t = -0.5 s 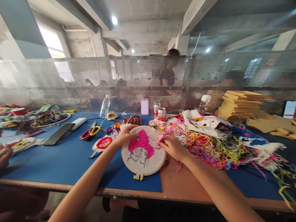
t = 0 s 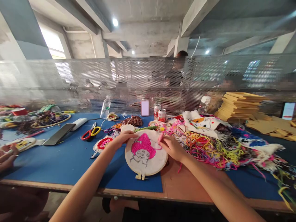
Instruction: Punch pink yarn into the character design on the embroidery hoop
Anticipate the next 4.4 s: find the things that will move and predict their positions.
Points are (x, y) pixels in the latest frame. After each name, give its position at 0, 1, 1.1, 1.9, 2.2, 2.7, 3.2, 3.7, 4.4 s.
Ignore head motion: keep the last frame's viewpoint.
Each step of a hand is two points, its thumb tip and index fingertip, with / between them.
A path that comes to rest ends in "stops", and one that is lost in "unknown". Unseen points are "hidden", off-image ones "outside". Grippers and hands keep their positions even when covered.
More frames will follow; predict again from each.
wooden embroidery hoop with pink character design: (146, 152) (144, 153) (144, 153) (145, 146) stops
left hand: (140, 135)/(136, 136) (134, 140)/(135, 137) (134, 139)/(135, 137) (137, 135)/(139, 123) (132, 136)/(138, 123) stops
right hand: (160, 142)/(159, 144) (158, 145)/(158, 147) (158, 145)/(158, 147) (157, 147)/(157, 148) (158, 145)/(158, 146) (162, 140)/(161, 140) (159, 144)/(159, 145) (163, 139)/(161, 140) (159, 145)/(159, 147)

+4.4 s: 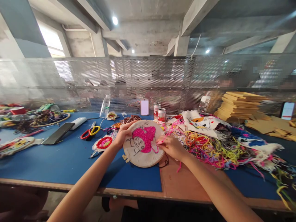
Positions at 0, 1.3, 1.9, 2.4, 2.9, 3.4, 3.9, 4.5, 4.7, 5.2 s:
pink punch needle: (160, 142) (164, 135) (160, 143) (165, 134) (159, 139) (160, 141) (166, 134) (162, 137) (159, 139) (166, 134)
right hand: (158, 145)/(158, 147) (161, 139)/(159, 140) (158, 142)/(157, 145) (162, 138)/(160, 139) (159, 141)/(156, 143) (158, 142)/(156, 145) (162, 138)/(160, 139) (160, 140)/(157, 141) (158, 140)/(156, 143) (162, 137)/(159, 138)

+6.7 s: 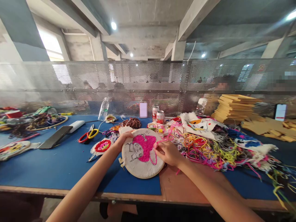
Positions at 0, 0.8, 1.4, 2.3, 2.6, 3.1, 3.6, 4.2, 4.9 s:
pink punch needle: (156, 146) (158, 140) (160, 140) (160, 139) (161, 139) (160, 139) (160, 140) (160, 140) (163, 138)
right hand: (156, 149)/(155, 150) (157, 145)/(155, 146) (158, 144)/(156, 146) (159, 143)/(157, 144) stops

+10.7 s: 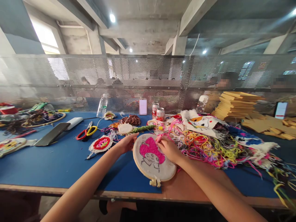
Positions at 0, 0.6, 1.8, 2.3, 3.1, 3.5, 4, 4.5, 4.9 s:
pink punch needle: (159, 139) (159, 140) (165, 139) (163, 139) (167, 137) (162, 140) (157, 143) (157, 146) (166, 135)
left hand: (140, 133)/(137, 141) (146, 141)/(143, 141) (144, 144)/(143, 139) stops

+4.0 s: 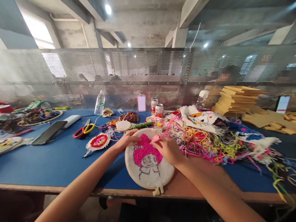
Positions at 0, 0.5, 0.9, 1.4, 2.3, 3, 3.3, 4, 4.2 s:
pink punch needle: (155, 140) (155, 143) (163, 132) (163, 132) (158, 145) (163, 133) (155, 144) (161, 137) (162, 136)
left hand: (142, 140)/(140, 137) (142, 140)/(140, 137) (141, 141)/(140, 137) (141, 141)/(140, 137) (141, 140)/(140, 136) (140, 140)/(139, 135) (140, 140)/(139, 136) (65, 108)/(75, 115) (66, 110)/(68, 116)
right hand: (152, 141)/(152, 144) (151, 143)/(153, 147) (157, 137)/(156, 139) (158, 137)/(157, 139) (153, 143)/(155, 147) (157, 139)/(157, 140) (151, 145)/(154, 147) (154, 141)/(155, 142) (155, 141)/(156, 142)

